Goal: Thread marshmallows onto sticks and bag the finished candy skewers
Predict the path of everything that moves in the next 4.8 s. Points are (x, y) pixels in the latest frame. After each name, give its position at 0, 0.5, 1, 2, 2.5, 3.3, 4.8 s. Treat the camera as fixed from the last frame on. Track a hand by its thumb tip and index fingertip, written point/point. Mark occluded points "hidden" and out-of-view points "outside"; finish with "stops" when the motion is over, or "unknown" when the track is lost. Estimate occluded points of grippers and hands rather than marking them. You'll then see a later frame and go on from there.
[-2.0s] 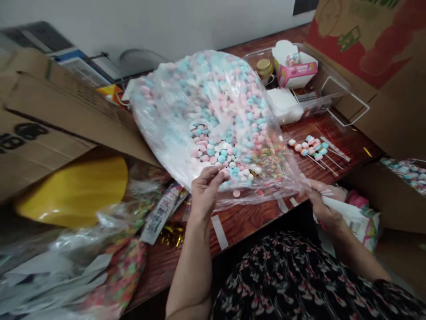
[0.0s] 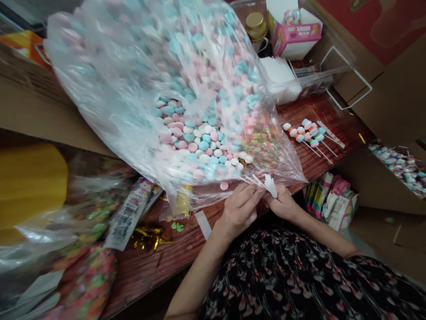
bundle of white sticks: (270, 186) (302, 156) (305, 175) (268, 188) (269, 188) (270, 192) (299, 188)
skewer stick with pink marshmallow: (258, 182) (286, 156) (287, 172) (257, 181) (258, 181) (258, 186) (281, 181)
left hand: (251, 200)/(264, 192) (255, 172)/(256, 168) (259, 164)/(259, 161) (237, 177)/(236, 175) (249, 185)/(248, 182) (253, 186)/(249, 183) (249, 160)/(247, 158)
right hand: (257, 193)/(266, 204) (285, 163)/(286, 175) (289, 180)/(286, 187) (273, 193)/(258, 190) (270, 192)/(259, 192) (271, 196)/(265, 201) (284, 190)/(286, 199)

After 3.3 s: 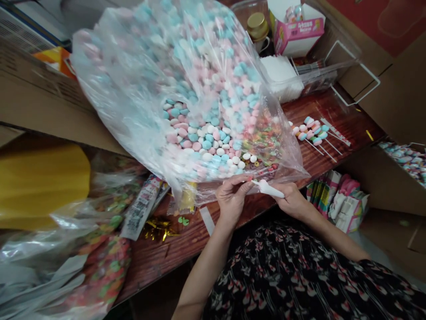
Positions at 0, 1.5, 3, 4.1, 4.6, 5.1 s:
bundle of white sticks: (271, 189) (300, 186) (295, 188) (280, 189) (275, 190) (275, 191)
skewer stick with pink marshmallow: (259, 184) (281, 179) (280, 182) (265, 183) stops
left hand: (252, 183)/(249, 181) (250, 158)/(249, 157) (253, 168)/(255, 167) (248, 176)/(244, 168) (248, 177)/(250, 171) (252, 179)/(253, 167)
right hand: (271, 193)/(266, 199) (284, 188)/(287, 196) (283, 191)/(280, 197) (272, 192)/(272, 201) (268, 191)/(264, 199) (272, 192)/(267, 198)

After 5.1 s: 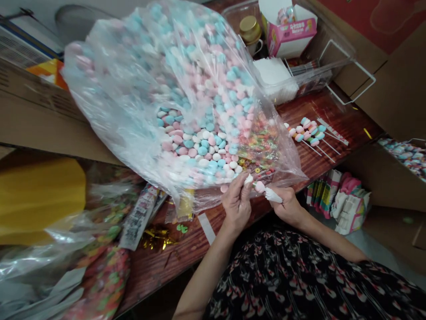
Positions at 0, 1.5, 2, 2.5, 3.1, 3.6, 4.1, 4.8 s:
bundle of white sticks: (273, 196) (305, 183) (271, 189) (284, 191) (274, 193) (284, 181) (294, 189) (280, 199)
skewer stick with pink marshmallow: (260, 187) (286, 177) (262, 184) (264, 186) (260, 185) (265, 179) (271, 184) (259, 192)
white marshmallow: (249, 179) (279, 170) (256, 182) (253, 180) (252, 176) (259, 173) (266, 179) (252, 188)
left hand: (249, 185)/(250, 173) (256, 171)/(258, 172) (248, 181)/(245, 178) (244, 179)/(242, 178) (247, 189)/(254, 184) (249, 183)/(247, 170) (201, 153)/(201, 150) (219, 163)/(211, 159)
right hand: (270, 196)/(265, 203) (287, 184)/(290, 194) (270, 190)/(270, 198) (269, 193)/(273, 203) (265, 193)/(267, 205) (268, 186)/(271, 197) (275, 189)/(277, 201) (267, 196)/(268, 206)

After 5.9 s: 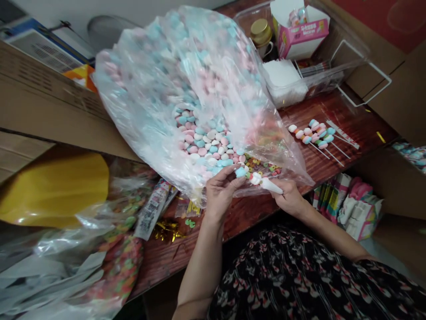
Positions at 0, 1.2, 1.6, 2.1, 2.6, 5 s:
bundle of white sticks: (272, 187) (269, 191) (262, 195) (274, 204) (363, 136) hidden
skewer stick with pink marshmallow: (258, 180) (256, 181) (250, 187) (251, 183) (347, 122) (341, 126)
white marshmallow: (256, 179) (254, 180) (248, 186) (249, 181) (345, 118) (337, 123)
blue marshmallow: (241, 172) (244, 174) (240, 181) (246, 172) (339, 109) (330, 118)
left hand: (246, 179)/(238, 166) (245, 185)/(244, 175) (237, 179)/(244, 178) (242, 161)/(252, 170) (271, 190)/(276, 180) (240, 166)/(241, 161)
right hand: (272, 190)/(269, 195) (268, 193)/(264, 200) (263, 194)/(262, 203) (270, 203)/(268, 210) (349, 145)/(346, 146) unknown

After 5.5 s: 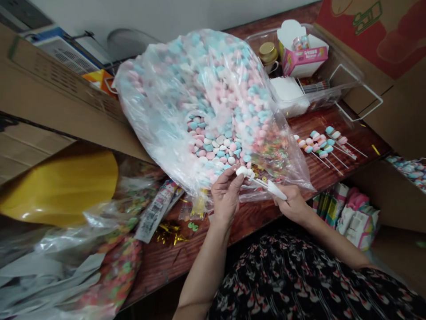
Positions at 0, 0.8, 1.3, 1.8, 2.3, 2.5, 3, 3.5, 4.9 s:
bundle of white sticks: (277, 191) (273, 196) (278, 192) (299, 174) (311, 186) (308, 186) (303, 190) (300, 194) (278, 191)
skewer stick with white marshmallow: (258, 181) (257, 185) (263, 182) (285, 173) (292, 176) (290, 178) (289, 181) (286, 186) (264, 188)
yellow gummy ring: hidden hidden hidden hidden hidden hidden hidden (265, 178) (257, 184)
left hand: (244, 176)/(240, 166) (249, 188)/(255, 178) (259, 186)/(260, 174) (263, 183)/(267, 175) (261, 179)/(259, 180) (263, 180)/(263, 181) (261, 182)/(265, 181) (264, 183)/(265, 178) (260, 186)/(261, 183)
right hand: (275, 194)/(270, 204) (271, 199)/(265, 205) (273, 197)/(269, 202) (288, 184)/(288, 193) (294, 186)/(296, 197) (294, 188)/(293, 196) (293, 191)/(286, 192) (290, 196)/(286, 201) (270, 196)/(273, 207)

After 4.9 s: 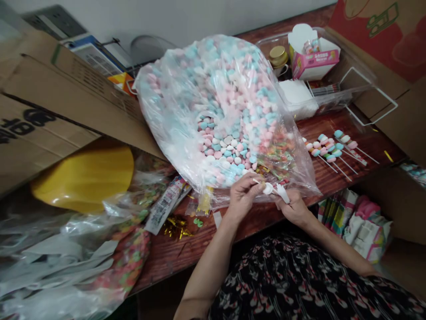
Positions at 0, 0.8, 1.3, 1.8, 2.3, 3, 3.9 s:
bundle of white sticks: (282, 193) (298, 195) (284, 194) (271, 192) (283, 196) (288, 193) (287, 195)
skewer stick with white marshmallow: (268, 188) (283, 187) (272, 186) (263, 186) (267, 186) (273, 187) (274, 188)
yellow gummy ring: (261, 184) (277, 184) (265, 183) (257, 183) (260, 182) (267, 184) (267, 185)
blue marshmallow: hidden hidden (242, 163) (245, 177) (250, 175) (256, 180) (259, 181)
left hand: (264, 186)/(265, 183) (244, 149)/(242, 147) (243, 168)/(241, 159) (248, 177)/(244, 177) (252, 182)/(250, 177) (242, 173)/(247, 168) (261, 184)/(259, 172)
right hand: (274, 197)/(277, 208) (285, 195)/(288, 206) (280, 196)/(274, 200) (275, 196)/(266, 199) (277, 197)/(267, 194) (284, 196)/(274, 195) (281, 198)/(275, 201)

